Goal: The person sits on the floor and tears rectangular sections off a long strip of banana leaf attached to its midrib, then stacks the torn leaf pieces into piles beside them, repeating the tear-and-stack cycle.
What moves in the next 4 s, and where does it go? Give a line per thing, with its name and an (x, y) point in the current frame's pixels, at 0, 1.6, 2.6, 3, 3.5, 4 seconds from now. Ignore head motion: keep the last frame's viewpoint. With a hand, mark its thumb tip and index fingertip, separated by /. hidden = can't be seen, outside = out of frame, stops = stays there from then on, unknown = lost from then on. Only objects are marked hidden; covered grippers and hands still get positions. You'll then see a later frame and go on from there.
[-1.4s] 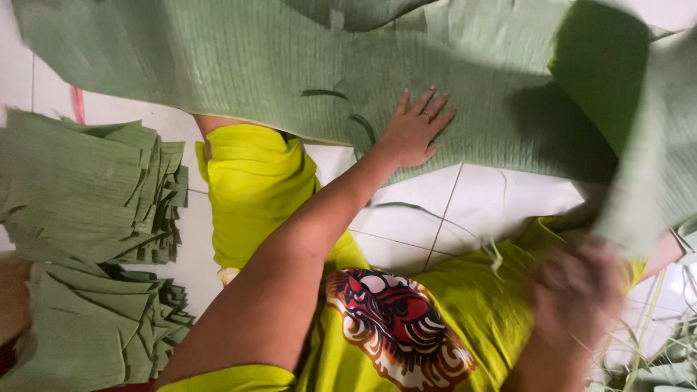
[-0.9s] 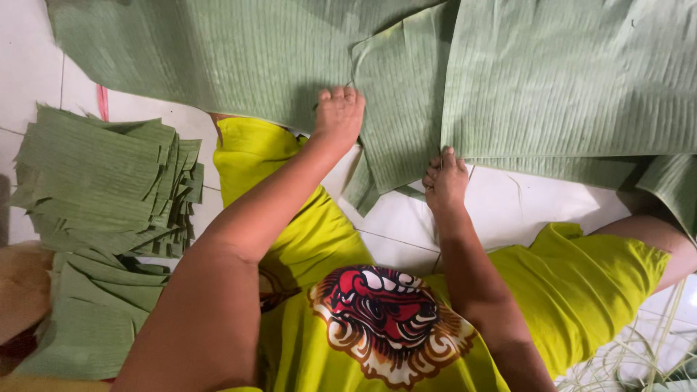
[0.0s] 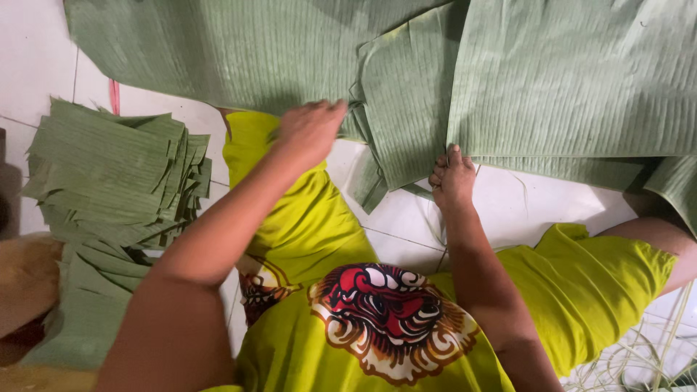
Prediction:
long banana leaf strip: (577, 82) (556, 104) (640, 139) (539, 107) (535, 113) (532, 111)
left hand: (329, 122)/(338, 106) (430, 131)/(446, 103) (446, 151)/(459, 102) (424, 68)/(419, 28) (424, 123)/(443, 97) (430, 153)/(445, 143)
right hand: (456, 147)/(450, 152) (433, 265)/(428, 254) (601, 238)/(608, 232) (375, 191)/(369, 196) (435, 297)/(436, 280) (485, 179)/(474, 186)

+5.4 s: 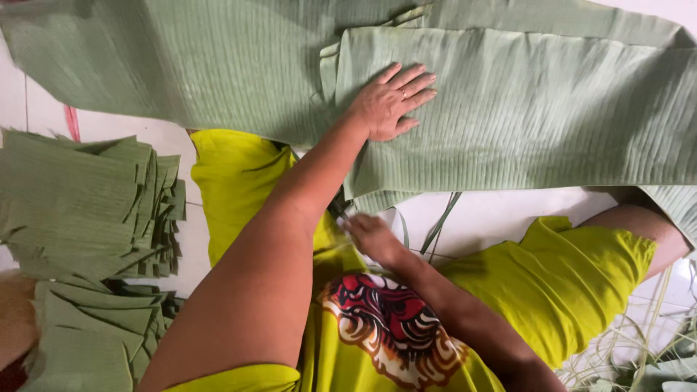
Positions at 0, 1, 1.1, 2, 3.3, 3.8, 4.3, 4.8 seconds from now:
long banana leaf strip: (512, 109) (579, 108) (611, 139) (469, 83) (444, 132) (421, 116) (423, 109) (452, 172)
left hand: (415, 123)/(431, 89) (429, 163)/(446, 135) (429, 161)/(445, 121) (405, 125)/(414, 92) (409, 96)/(411, 57) (412, 131)/(426, 100) (417, 154)/(430, 139) (412, 118)/(415, 80)
right hand: (351, 235)/(346, 228) (543, 189)/(541, 187) (579, 215)/(581, 210) (460, 272)/(454, 259) (406, 243)/(408, 243) (451, 275)/(448, 269) (455, 159)/(454, 168) (466, 247)/(461, 253)

